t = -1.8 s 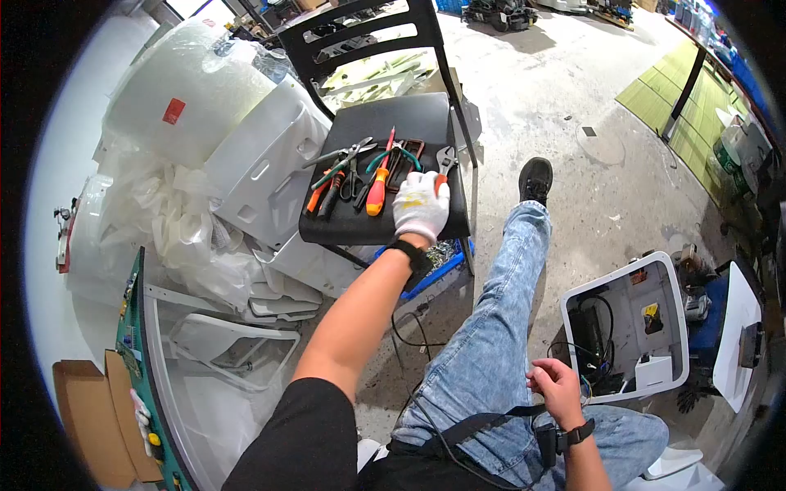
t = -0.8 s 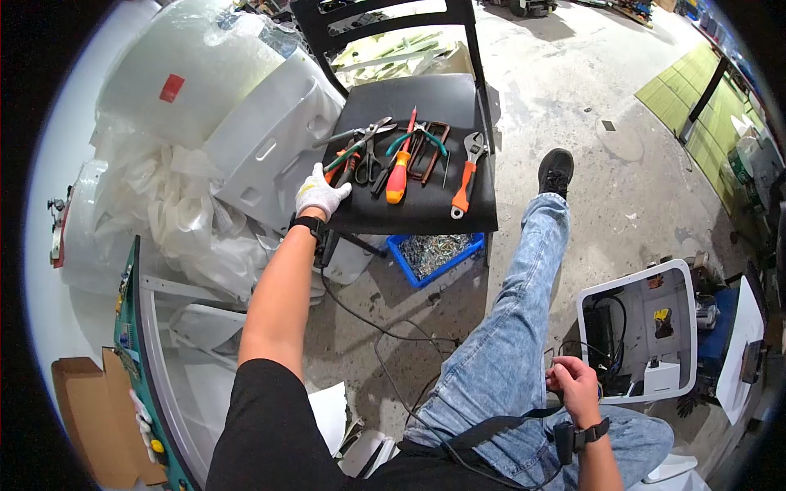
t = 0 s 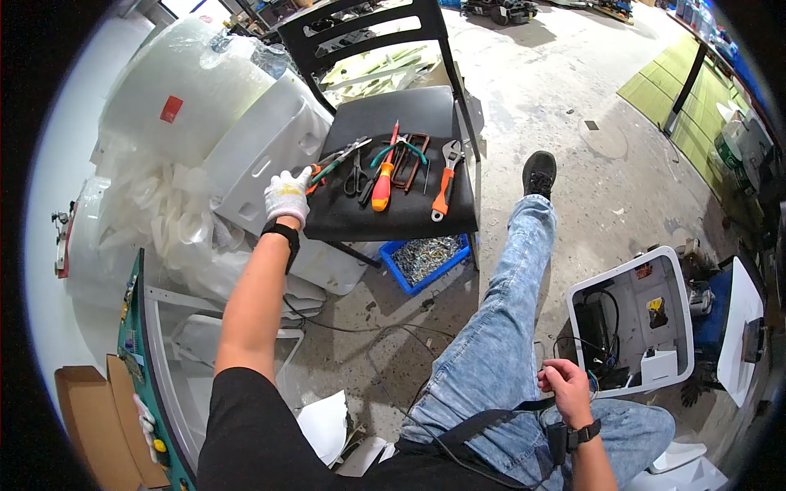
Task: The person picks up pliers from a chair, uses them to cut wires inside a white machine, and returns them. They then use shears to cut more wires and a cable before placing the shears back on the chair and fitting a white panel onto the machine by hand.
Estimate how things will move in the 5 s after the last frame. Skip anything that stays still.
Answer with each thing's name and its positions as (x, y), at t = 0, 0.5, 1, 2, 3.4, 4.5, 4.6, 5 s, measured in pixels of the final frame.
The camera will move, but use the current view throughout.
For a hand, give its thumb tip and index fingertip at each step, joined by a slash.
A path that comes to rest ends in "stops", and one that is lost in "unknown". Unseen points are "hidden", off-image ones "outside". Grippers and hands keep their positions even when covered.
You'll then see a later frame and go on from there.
orange-handled pliers: (314, 179) (303, 186) (355, 209) (616, 340) (602, 319) (598, 293) stops
left hand: (298, 199)/(307, 169) (291, 217)/(288, 178) (333, 245)/(319, 216) (579, 377)/(588, 331) (570, 329)/(574, 311) (572, 294)/(574, 286) stops
right hand: (550, 368)/(545, 364) (552, 369)/(547, 365) (556, 369)/(550, 363) (575, 347)/(569, 338) (577, 330)/(570, 330) (574, 304)/(566, 297) (577, 303)/(568, 294) (582, 301)/(572, 292)

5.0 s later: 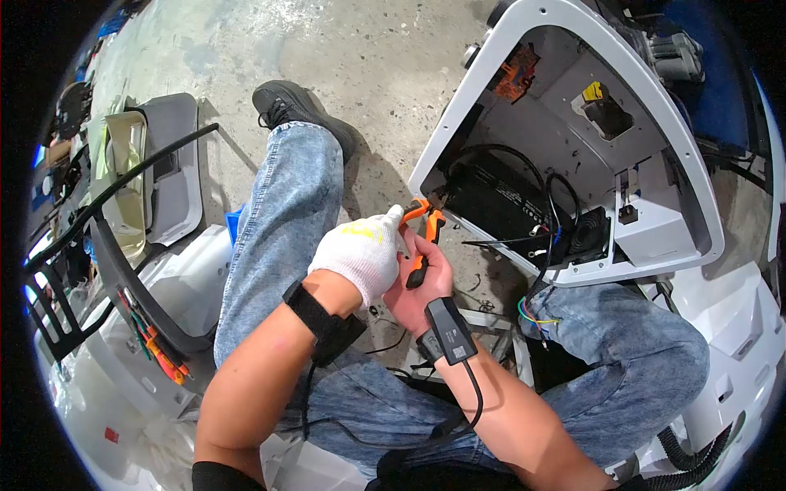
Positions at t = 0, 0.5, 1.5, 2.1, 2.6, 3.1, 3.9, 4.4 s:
orange-handled pliers: (427, 218) (426, 219) (429, 225) (426, 218) (422, 216) (423, 214) (419, 205) (420, 206)
left hand: (389, 245)/(394, 213) (388, 245)/(392, 219) (402, 268)/(399, 233) (386, 250)/(392, 217) (382, 244)/(390, 214) (382, 234)/(390, 209) (371, 226)/(388, 194) (368, 231)/(385, 195)
right hand: (421, 233)/(400, 218) (418, 233)/(390, 221) (407, 260)/(405, 259) (411, 243)/(388, 234) (417, 232)/(384, 221) (424, 222)/(387, 210) (390, 221)/(374, 208) (394, 228)/(378, 209)

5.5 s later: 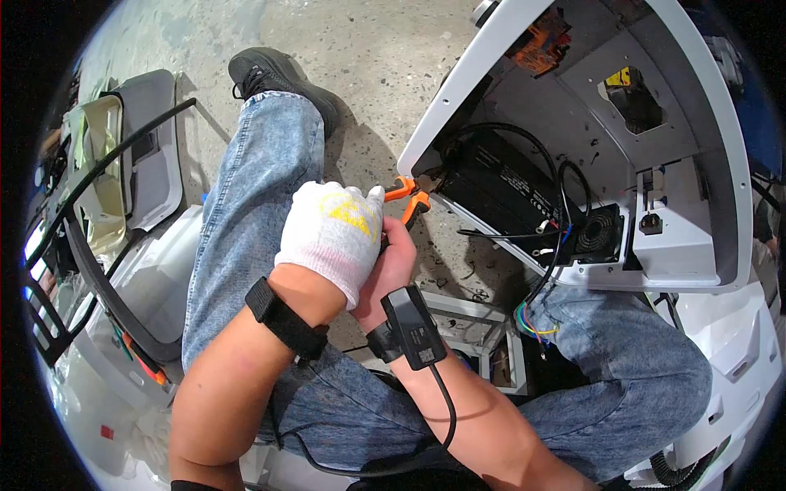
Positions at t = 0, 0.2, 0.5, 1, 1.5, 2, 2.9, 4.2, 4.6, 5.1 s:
orange-handled pliers: (410, 198) (410, 197) (411, 198) (412, 196) (409, 196) (422, 202) (425, 207) (419, 207) (419, 206) (412, 196)
left hand: (358, 238)/(370, 198) (356, 233)/(368, 194) (358, 235)/(369, 193) (369, 229)/(370, 195) (371, 228)/(368, 200) (382, 238)/(378, 219) (381, 240)/(379, 218) (374, 257)/(376, 222) (377, 253)/(377, 220) (366, 229)/(373, 191)
right hand: (378, 214)/(350, 202) (376, 220)/(355, 213) (384, 230)/(358, 214) (394, 220)/(356, 204) (387, 220)/(360, 194) (406, 234)/(382, 227) (419, 242)/(381, 234) (403, 235)/(376, 225) (402, 234)/(376, 225) (387, 221)/(353, 207)

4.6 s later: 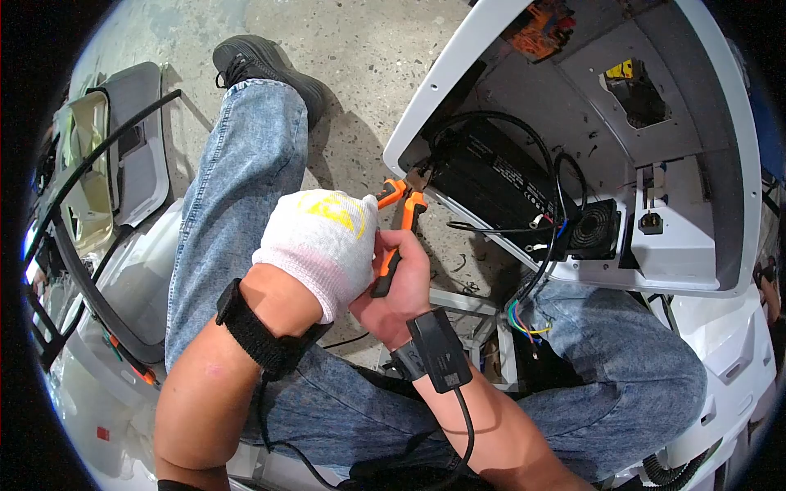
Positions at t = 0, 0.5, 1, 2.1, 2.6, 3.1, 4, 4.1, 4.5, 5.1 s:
orange-handled pliers: (405, 200) (398, 189) (395, 187) (396, 186) (389, 182) (393, 187) (394, 193) (396, 192) (395, 208) (477, 234)
left hand: (360, 250)/(360, 214) (348, 225)/(356, 184) (345, 219)/(347, 182) (349, 223)/(351, 181) (353, 220)/(350, 189) (360, 228)/(356, 196) (362, 233)/(353, 219) (364, 236)/(355, 218) (355, 221)/(347, 217) (411, 264)/(412, 246)
right hand: (387, 229)/(360, 219) (371, 215)/(336, 201) (369, 211)/(331, 196) (371, 209)/(328, 191) (378, 199)/(330, 179) (383, 216)/(336, 194) (388, 221)/(347, 203) (386, 222)/(345, 204) (388, 235)/(375, 239) (489, 294)/(495, 285)

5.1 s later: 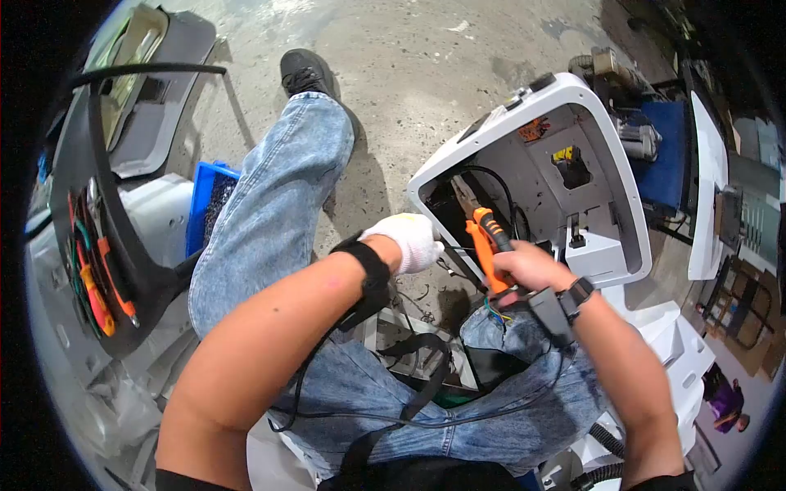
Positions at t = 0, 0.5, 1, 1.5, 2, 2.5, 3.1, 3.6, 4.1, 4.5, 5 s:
orange-handled pliers: (484, 231) (466, 202) (461, 186) (480, 186) (535, 221) (560, 258) (545, 248) (567, 272) (532, 287) (522, 304) (543, 307)
white machine housing: (536, 188) (526, 192) (527, 197) (530, 199) (530, 196) (543, 200) (550, 198) (548, 205) (548, 205) (547, 199) (543, 194)
left hand: (439, 248)/(432, 242) (453, 262)/(452, 258) (459, 248)/(448, 223) (453, 253)/(447, 234) (439, 216)/(428, 190) (448, 211)/(435, 184) (431, 209)/(441, 187) (412, 199)/(413, 183) (424, 229)/(423, 219) (429, 204)/(429, 201) (428, 194)/(420, 195)
right hand: (492, 265)/(489, 267) (497, 202)/(502, 194) (485, 174)/(491, 170) (514, 182)/(512, 171) (552, 258)/(555, 260) (568, 299)/(558, 292) (547, 291)/(531, 274) (557, 315)/(539, 296) (528, 334)/(512, 308) (524, 349)/(507, 327) (546, 351)/(525, 328)

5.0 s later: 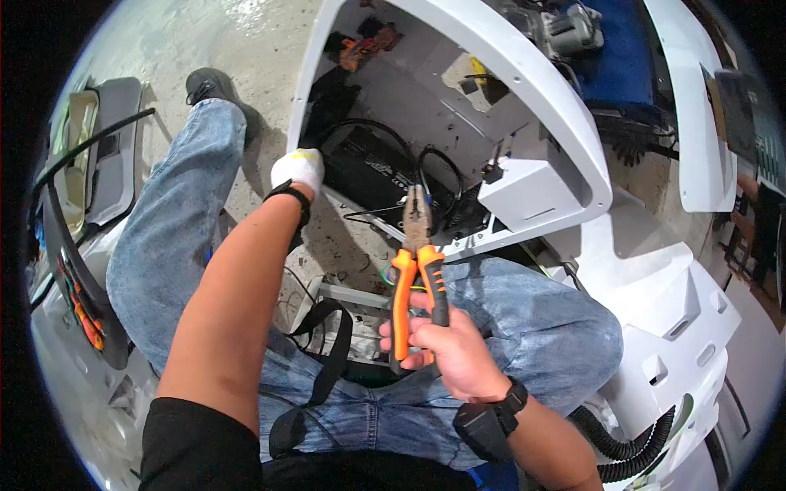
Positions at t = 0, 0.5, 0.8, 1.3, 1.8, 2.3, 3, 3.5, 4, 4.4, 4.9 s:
orange-handled pliers: (418, 268) (401, 269) (398, 275) (406, 281) (340, 236) (301, 186) (495, 260) (480, 279) (440, 285) stops
left hand: (310, 161)/(309, 164) (310, 165)/(307, 168) (317, 171)/(312, 165) (374, 164)/(361, 163) (375, 264)/(357, 226) (350, 227)/(345, 180) (515, 274)/(495, 246) (501, 232)/(491, 202) (500, 235)/(495, 202) (500, 219)/(493, 190) (495, 218)/(490, 191)
right hand: (414, 330)/(404, 297) (401, 329)/(391, 302) (395, 328)/(392, 309) (389, 346)/(388, 306) (320, 340)/(331, 306) (361, 289)/(355, 260) (446, 340)/(520, 264) (463, 322)/(469, 287) (438, 301)/(432, 300) (432, 309)/(432, 316) (435, 307)/(433, 310)

